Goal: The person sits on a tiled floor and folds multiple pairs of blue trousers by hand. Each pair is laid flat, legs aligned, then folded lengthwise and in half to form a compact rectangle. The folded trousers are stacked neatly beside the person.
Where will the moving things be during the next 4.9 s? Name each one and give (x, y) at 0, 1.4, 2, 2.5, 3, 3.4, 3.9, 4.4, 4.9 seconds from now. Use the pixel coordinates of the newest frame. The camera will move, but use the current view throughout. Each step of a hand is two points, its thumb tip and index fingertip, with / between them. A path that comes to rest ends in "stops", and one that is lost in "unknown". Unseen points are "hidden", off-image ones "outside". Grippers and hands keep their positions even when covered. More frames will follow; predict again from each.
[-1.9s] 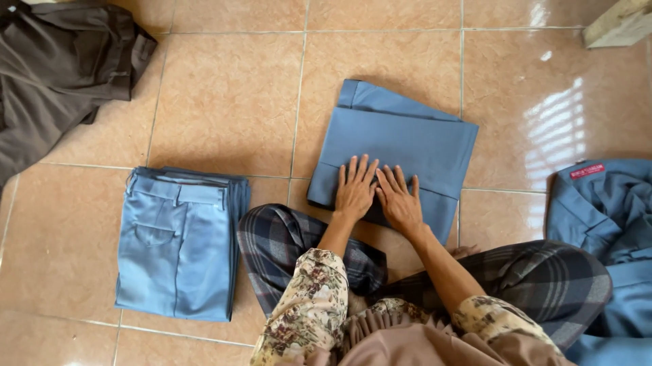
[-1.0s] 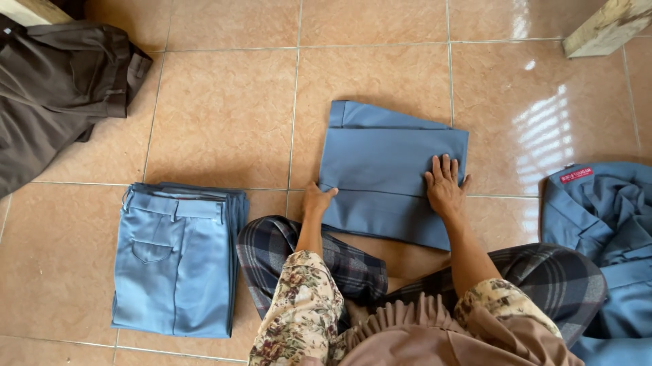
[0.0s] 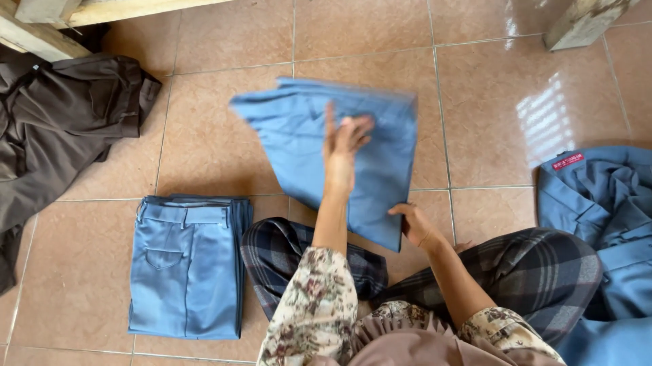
blue trousers: (341, 158) (374, 184) (160, 265) (187, 265) stops
left hand: (350, 120)/(334, 117) (334, 226)/(333, 216) (187, 331)/(173, 330) (209, 327)/(195, 333) (187, 294)/(151, 297) (218, 218)/(192, 217) (338, 166)/(315, 150) (546, 181)/(531, 154) outside
right hand: (387, 211)/(390, 194) (428, 133)/(432, 128) (206, 215)/(224, 187) (227, 228)/(242, 200) (212, 232)/(201, 207) (238, 215)/(227, 187) (351, 165)/(358, 136) (553, 176)/(591, 154) outside

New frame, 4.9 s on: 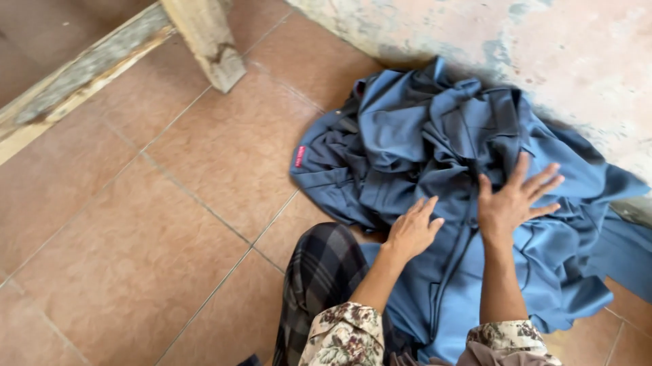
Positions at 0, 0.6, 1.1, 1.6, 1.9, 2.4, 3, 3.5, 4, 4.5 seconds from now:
blue trousers: (489, 163) (474, 168) (463, 168) (468, 170) (468, 179) (428, 190) (359, 177) (236, 207) (174, 290) (137, 310)
left hand: (439, 219)/(432, 197) (370, 184)/(361, 171) (354, 173)/(352, 160) (381, 212)/(365, 194) (356, 174)/(352, 178) (339, 173)/(325, 180) (243, 219)/(233, 224) (151, 293)/(149, 292) outside (160, 321)/(188, 329)
right hand: (479, 177)/(521, 158) (384, 197)/(383, 182) (398, 183)/(404, 177) (406, 172)/(413, 170) (429, 116)/(419, 108) (353, 209)/(350, 196) (336, 198)/(333, 196) (243, 228)/(239, 227) (228, 312)/(229, 314) (204, 318)/(212, 317)

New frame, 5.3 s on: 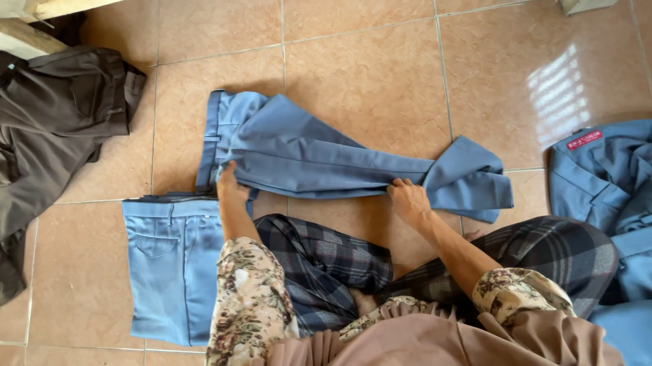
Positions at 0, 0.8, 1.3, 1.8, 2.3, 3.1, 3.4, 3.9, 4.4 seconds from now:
blue trousers: (341, 163) (341, 155) (342, 128) (343, 163) stops
left hand: (229, 158)/(230, 174) (251, 120)/(254, 132) (199, 159)/(212, 170) (255, 168)/(236, 184) (353, 177)/(342, 156) (353, 174)/(340, 155) (366, 170)/(355, 149) (320, 159)/(306, 146) (353, 172)/(342, 153)
right hand: (394, 196)/(393, 195) (432, 180)/(432, 159) (489, 145)/(470, 141) (477, 164)/(468, 154) (467, 141)/(466, 125) (475, 155)/(489, 120) (428, 148)/(433, 125) (428, 157)/(441, 138) (426, 161)/(434, 144)

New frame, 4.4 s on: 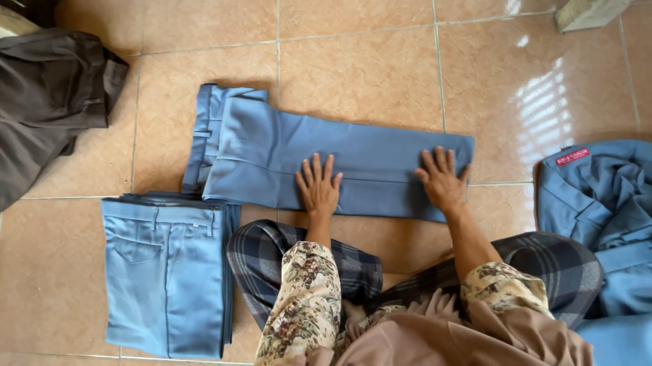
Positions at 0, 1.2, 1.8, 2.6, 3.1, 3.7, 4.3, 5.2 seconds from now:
blue trousers: (336, 168) (413, 171) (350, 160) (342, 157) (342, 157) (347, 160) (361, 158) (388, 166)
left hand: (343, 176)/(333, 157) (474, 196)/(464, 177) (331, 162)/(347, 166) (374, 176)/(372, 158) (351, 167)/(339, 149) (344, 164)/(333, 150) (377, 179)/(367, 164) (321, 158)/(323, 164)
right hand: (418, 169)/(426, 152) (633, 149)/(622, 131) (426, 163)/(430, 131) (393, 168)/(394, 148) (433, 162)/(451, 145) (456, 175)/(478, 161) (479, 164)/(492, 155) (384, 185)/(383, 164)

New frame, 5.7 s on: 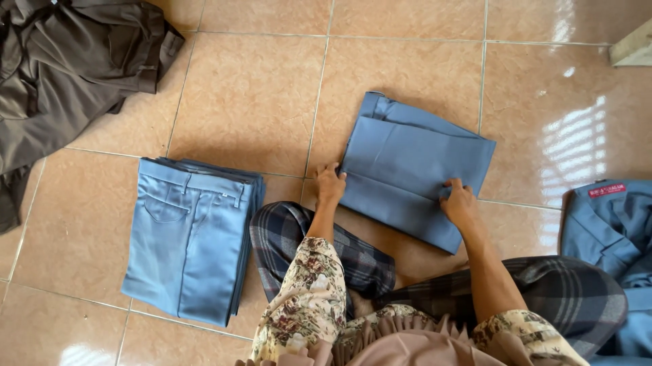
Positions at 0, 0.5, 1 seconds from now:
left hand: (344, 172)/(338, 161) (399, 191)/(400, 171) (368, 168)/(361, 149)
right hand: (441, 198)/(447, 185) (415, 186)/(416, 169) (428, 177)/(439, 157)

